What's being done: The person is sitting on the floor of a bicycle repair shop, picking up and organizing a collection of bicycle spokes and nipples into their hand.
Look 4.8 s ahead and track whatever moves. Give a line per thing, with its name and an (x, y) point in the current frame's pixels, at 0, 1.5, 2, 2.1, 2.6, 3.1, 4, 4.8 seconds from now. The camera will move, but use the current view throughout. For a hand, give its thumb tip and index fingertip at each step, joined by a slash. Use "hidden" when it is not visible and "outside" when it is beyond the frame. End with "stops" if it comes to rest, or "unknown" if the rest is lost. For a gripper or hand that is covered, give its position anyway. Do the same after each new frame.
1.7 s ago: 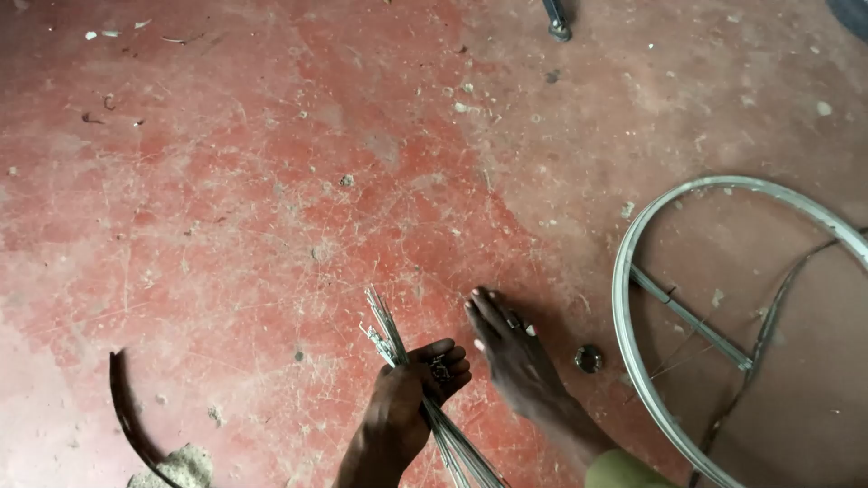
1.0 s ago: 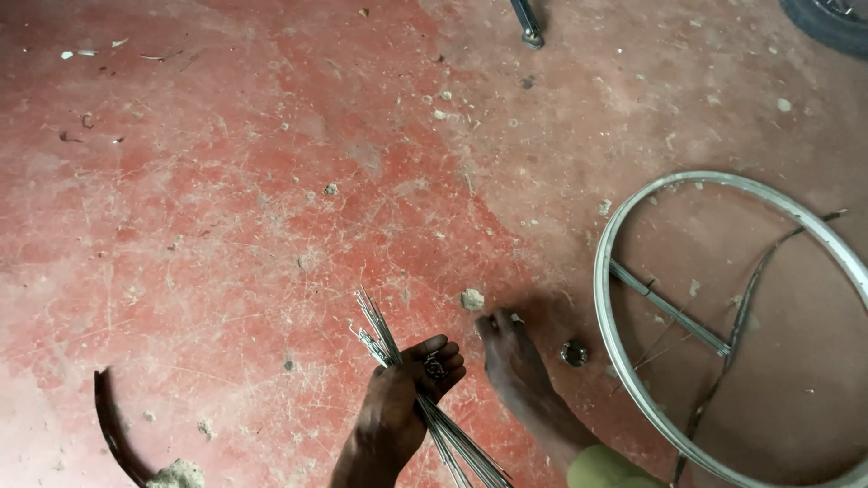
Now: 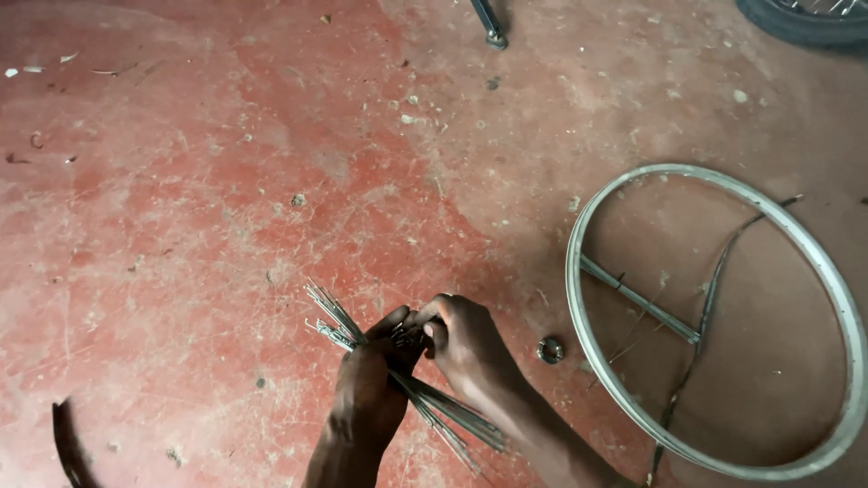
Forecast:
bundle of loose silver spokes: (396, 377) (517, 376) (552, 405) (544, 409) (540, 410) (539, 485) outside outside
handful of small metal spoke nipples: (406, 335) (537, 341) (584, 383) (575, 387) (569, 382) (591, 458) hidden hidden
left hand: (396, 347)/(402, 314) (525, 366)/(544, 319) (568, 403)/(592, 364) (558, 407)/(582, 368) (558, 401)/(581, 358) (564, 474)/(598, 428) outside outside
right hand: (433, 332)/(419, 329) (672, 351)/(663, 342) (802, 430)/(771, 389) (738, 412)/(738, 392) (734, 427)/(736, 422) (609, 426)/(596, 414) (634, 483)/(618, 482) (635, 455)/(619, 450)

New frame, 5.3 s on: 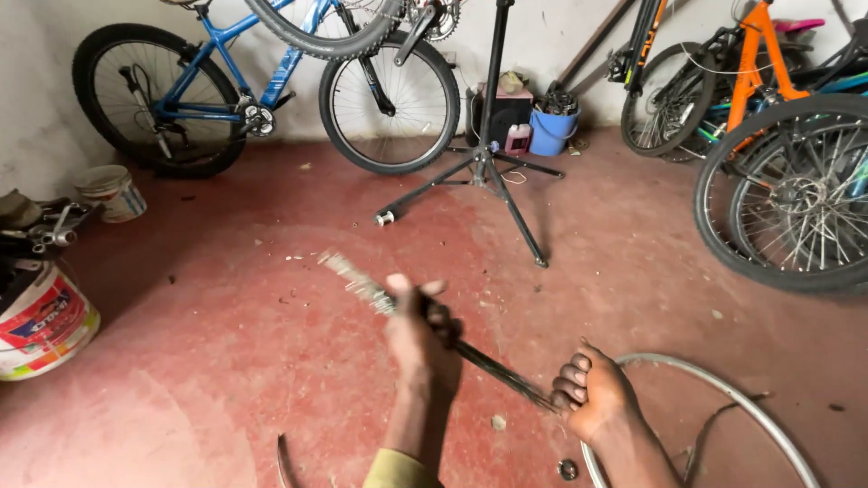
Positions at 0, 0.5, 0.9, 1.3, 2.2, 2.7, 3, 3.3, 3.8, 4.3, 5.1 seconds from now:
bundle of loose silver spokes: (437, 332) (426, 319) (403, 293) (427, 268) (489, 295) (487, 308) (481, 295) (489, 280) (474, 288) (480, 308) (479, 303)
left hand: (391, 282)/(435, 294) (391, 268)/(413, 305) (351, 273)/(397, 290) (393, 240)/(446, 251) (502, 273)/(505, 298) (500, 275)/(502, 291) (497, 269)/(495, 286) (500, 274)/(499, 292) (499, 258)/(490, 286) (508, 278)/(507, 280) (510, 278)/(507, 284)
right hand: (586, 345)/(597, 371) (533, 315)/(535, 329) (509, 297)/(496, 288) (485, 258)/(481, 270) (513, 248)/(487, 261) (523, 249)/(515, 259) (526, 243)/(518, 262) (531, 237)/(521, 262) (517, 243)/(500, 261) (525, 263)/(508, 259) (527, 246)/(515, 248)

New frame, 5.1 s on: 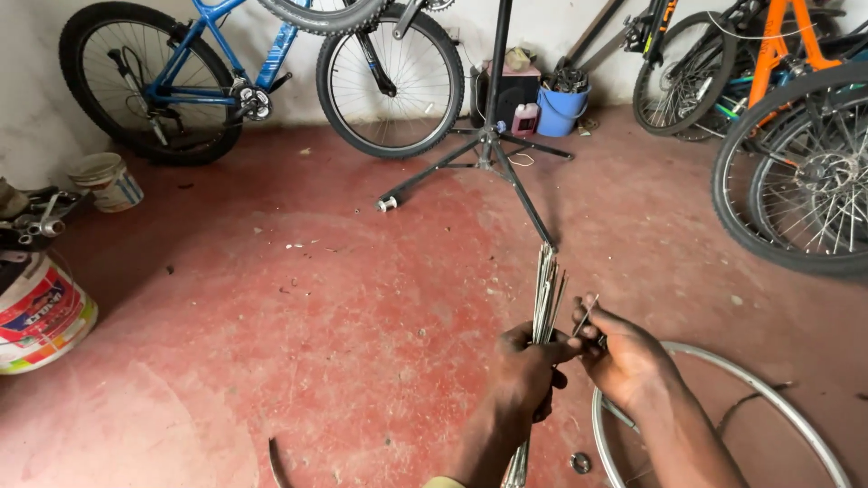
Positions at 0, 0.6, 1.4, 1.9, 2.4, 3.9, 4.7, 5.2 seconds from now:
bundle of loose silver spokes: (533, 363) (522, 359) (527, 365) (544, 350) (528, 352) (561, 375) (546, 373) (541, 379)
left hand: (569, 340)/(566, 346) (556, 352)/(548, 354) (564, 359)/(551, 372) (564, 355)/(569, 361) (558, 346)/(552, 354) (601, 349)/(595, 366) (568, 367)/(573, 367) (567, 359)/(569, 371)
right hand: (591, 303)/(578, 304) (595, 305)/(587, 310) (596, 316)/(596, 328) (600, 293)/(591, 315) (574, 284)/(566, 304) (608, 299)/(600, 311) (597, 297)/(611, 335) (594, 305)/(578, 306)

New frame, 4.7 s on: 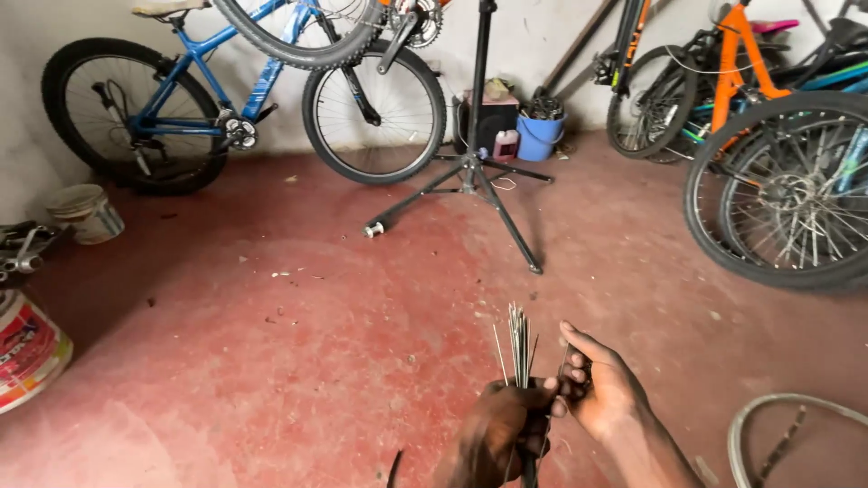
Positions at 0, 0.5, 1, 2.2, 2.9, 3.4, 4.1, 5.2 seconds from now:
bundle of loose silver spokes: (525, 400) (519, 405) (527, 411) (528, 406) (524, 409) (531, 412) (513, 410) (508, 406)
handful of small metal spoke nipples: (576, 381) (568, 364) (572, 374) (582, 360) (583, 361) (572, 383) hidden (593, 363)
left hand: (546, 393)/(550, 393) (544, 384)/(546, 396) (566, 396)/(554, 414) (559, 383)/(565, 393) (565, 384)/(558, 402) (563, 375)/(568, 402) (544, 381)/(541, 396) (532, 374)/(535, 388)
right hand: (571, 322)/(585, 359) (568, 329)/(554, 331) (558, 320)/(553, 352) (566, 319)/(558, 338) (572, 322)/(555, 331) (555, 331)/(547, 355) (528, 351)/(533, 369) (585, 324)/(566, 330)

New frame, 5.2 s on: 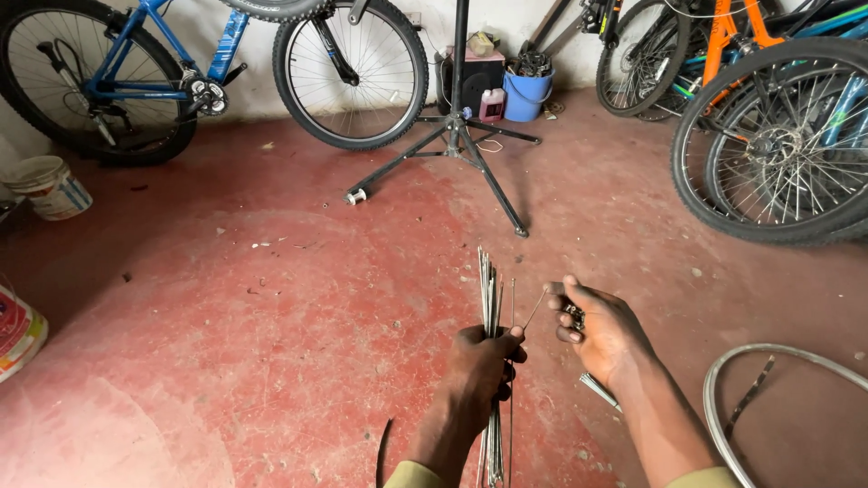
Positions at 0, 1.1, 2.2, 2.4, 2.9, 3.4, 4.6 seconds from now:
bundle of loose silver spokes: (491, 363) (496, 361) (480, 363) (486, 365) (502, 374) (502, 378) (490, 376)
handful of small metal spoke nipples: (576, 319) (568, 306) (560, 325) (559, 316) hidden hidden (580, 309)
left hand: (515, 331)/(518, 345) (513, 318)/(520, 325) (516, 323)/(515, 333) (520, 325)/(522, 340) (524, 315)/(529, 343) (524, 331)/(538, 347) (519, 333)/(527, 339)
right hand: (569, 280)/(550, 288) (557, 283)/(543, 278) (543, 294)/(535, 296) (543, 284)/(535, 294) (530, 304)/(517, 298) (517, 312)/(510, 317) (570, 284)/(562, 282)

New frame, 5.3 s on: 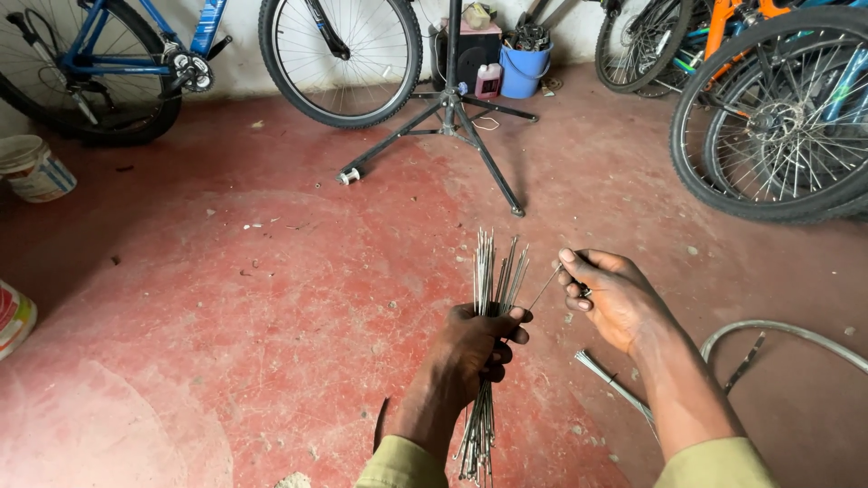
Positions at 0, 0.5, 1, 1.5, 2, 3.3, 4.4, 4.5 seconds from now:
bundle of loose silver spokes: (484, 352) (484, 354) (491, 351) (507, 356) (499, 343) (503, 351) (496, 355) (498, 357)
handful of small metal spoke nipples: (582, 289) (578, 292) (574, 289) (577, 288) (575, 289) (571, 293) (562, 293) (562, 295)
left hand: (517, 311)/(524, 317) (517, 311)/(525, 320) (520, 310)/(521, 317) (540, 309)/(550, 319) (539, 314)/(534, 316) (548, 322)/(527, 320) (537, 310)/(529, 327) (536, 311)/(537, 329)
right hand: (568, 259)/(562, 267) (563, 264)/(558, 273) (557, 256)/(556, 265) (559, 257)/(560, 265) (555, 260)/(558, 267) (545, 266)/(549, 272) (537, 266)/(536, 274) (537, 265)/(537, 277)

